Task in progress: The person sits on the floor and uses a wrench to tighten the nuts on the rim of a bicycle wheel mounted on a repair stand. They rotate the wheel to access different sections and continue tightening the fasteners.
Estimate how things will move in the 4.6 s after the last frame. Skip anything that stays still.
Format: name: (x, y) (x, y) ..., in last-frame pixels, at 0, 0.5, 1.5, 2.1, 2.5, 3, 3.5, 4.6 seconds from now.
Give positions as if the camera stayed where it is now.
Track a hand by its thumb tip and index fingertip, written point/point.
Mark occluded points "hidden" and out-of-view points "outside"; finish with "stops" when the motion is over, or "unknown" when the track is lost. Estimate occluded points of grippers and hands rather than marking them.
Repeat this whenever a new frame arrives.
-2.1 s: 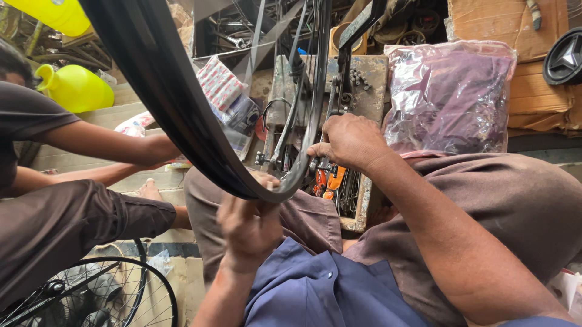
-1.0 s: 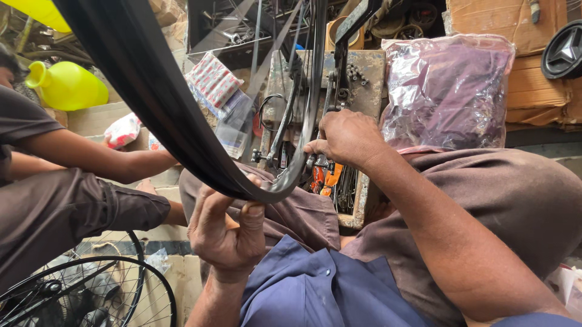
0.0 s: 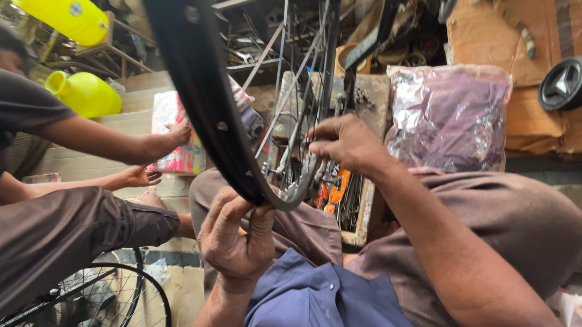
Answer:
black bicycle wheel: (227, 109) (259, 78) (275, 76) (257, 93) (268, 96) (288, 95) (267, 110) (283, 119)
small metal spoke wrench: (312, 144) (303, 150) hidden (310, 153) (311, 154) (309, 156) (307, 157) hidden
left hand: (270, 200)/(261, 191) (282, 195)/(271, 183) (280, 196)/(273, 181) (280, 198)/(271, 188) (285, 201)/(278, 190) (286, 200)/(280, 188) stops
right hand: (314, 149)/(311, 138) (305, 154)/(304, 151) (303, 143)/(307, 143) (306, 159)/(321, 153) (313, 157)/(309, 148) (308, 159)/(314, 153) (299, 156)/(298, 159) (307, 163)/(311, 157)

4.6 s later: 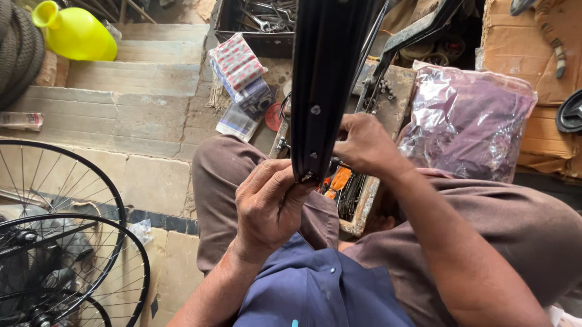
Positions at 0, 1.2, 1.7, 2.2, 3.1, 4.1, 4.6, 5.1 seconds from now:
black bicycle wheel: (324, 91) (347, 51) (332, 66) (313, 73) (337, 77) (340, 79) (347, 80) (335, 77)
right hand: (323, 144)/(327, 140) (329, 134)/(325, 139) (326, 139)/(328, 134) (331, 131)/(330, 127) (332, 139)/(325, 139) (326, 138)/(325, 129) (337, 122)/(342, 113) (319, 140)/(316, 137)

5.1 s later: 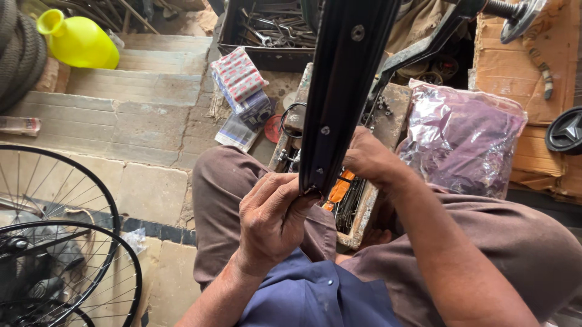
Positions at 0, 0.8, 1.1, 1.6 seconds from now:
black bicycle wheel: (338, 95) (346, 103) (352, 101) (331, 101)
small metal spoke wrench: hidden (366, 135) (371, 131) (355, 137)
left hand: (316, 192)/(314, 179) (318, 191)/(314, 181) (316, 188)/(318, 170) (321, 177)/(310, 164)
right hand: (320, 154)/(317, 150) (356, 116)/(359, 115) (363, 112)/(369, 108) (357, 138)/(358, 122)

